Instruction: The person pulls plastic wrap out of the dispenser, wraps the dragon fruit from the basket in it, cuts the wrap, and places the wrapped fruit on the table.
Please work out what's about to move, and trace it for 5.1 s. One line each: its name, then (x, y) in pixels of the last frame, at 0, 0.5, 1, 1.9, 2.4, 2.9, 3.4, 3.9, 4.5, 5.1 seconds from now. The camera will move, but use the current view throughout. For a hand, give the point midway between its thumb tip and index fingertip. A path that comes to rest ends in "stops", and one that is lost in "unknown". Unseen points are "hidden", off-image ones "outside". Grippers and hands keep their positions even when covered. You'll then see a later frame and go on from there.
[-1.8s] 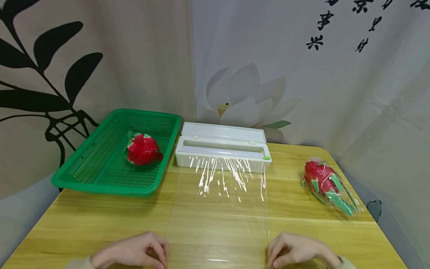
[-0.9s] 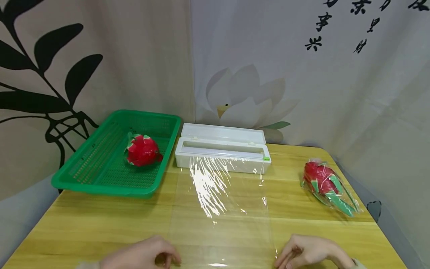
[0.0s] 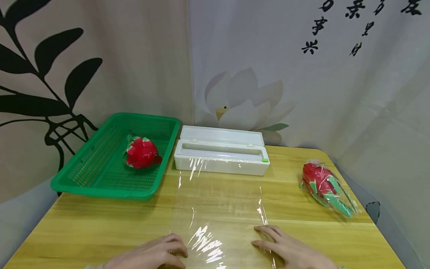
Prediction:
red and green dragon fruit: (142, 152) (142, 152) (143, 153) (145, 155) (145, 151) (149, 139) (181, 148) (220, 181) (235, 208) (234, 212)
left hand: outside (169, 262) (148, 153) (142, 157) (143, 152) (151, 142) (186, 154) (228, 187) (244, 211) (243, 219)

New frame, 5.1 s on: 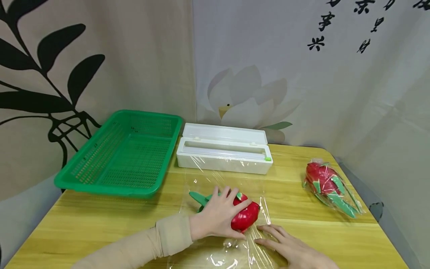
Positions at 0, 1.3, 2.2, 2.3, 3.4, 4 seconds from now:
sheet of clear plastic wrap: (223, 217) (223, 217) (226, 217) (226, 216) (228, 201) (228, 201)
left hand: (245, 218) (177, 262) (174, 266) (175, 261) (206, 196) (213, 196)
right hand: (256, 256) (272, 260) (271, 267) (270, 263) (259, 200) (251, 201)

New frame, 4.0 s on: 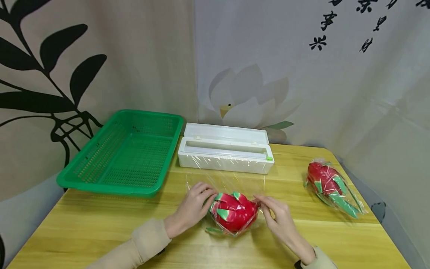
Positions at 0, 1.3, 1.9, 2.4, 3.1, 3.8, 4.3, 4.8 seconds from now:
red and green dragon fruit: (232, 211) (230, 202) (230, 196) (230, 192) (230, 187) (231, 182) (231, 179) (230, 177)
sheet of clear plastic wrap: (229, 200) (230, 194) (229, 191) (229, 188) (230, 184) (230, 181) (231, 179) (230, 177)
left hand: (214, 195) (223, 207) (223, 199) (220, 192) (222, 187) (223, 183) (223, 179) (223, 175)
right hand: (253, 201) (234, 206) (234, 196) (234, 189) (238, 182) (234, 182) (234, 178) (234, 173)

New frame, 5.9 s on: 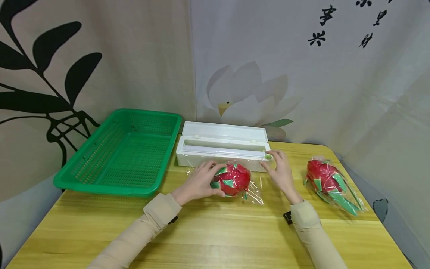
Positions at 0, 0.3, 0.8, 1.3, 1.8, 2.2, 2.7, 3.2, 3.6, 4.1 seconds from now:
small green slide cutter: (268, 156) (268, 156) (268, 156) hidden hidden hidden hidden (239, 154) (232, 153) (227, 153)
left hand: (223, 179) (234, 166) (263, 155) (265, 160) (265, 156) (263, 158) (254, 150) (235, 153) (229, 155) (224, 155)

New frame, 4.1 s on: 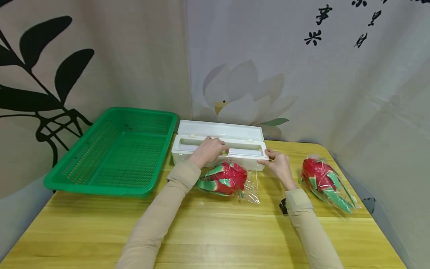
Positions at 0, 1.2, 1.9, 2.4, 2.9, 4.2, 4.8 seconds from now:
small green slide cutter: (224, 152) hidden hidden (177, 149) stops
left hand: (221, 154) (181, 151) (183, 156) (192, 160) (202, 181) (200, 175) (201, 179)
right hand: (258, 155) (258, 154) (255, 156) (250, 160) (245, 183) (244, 180) (241, 182)

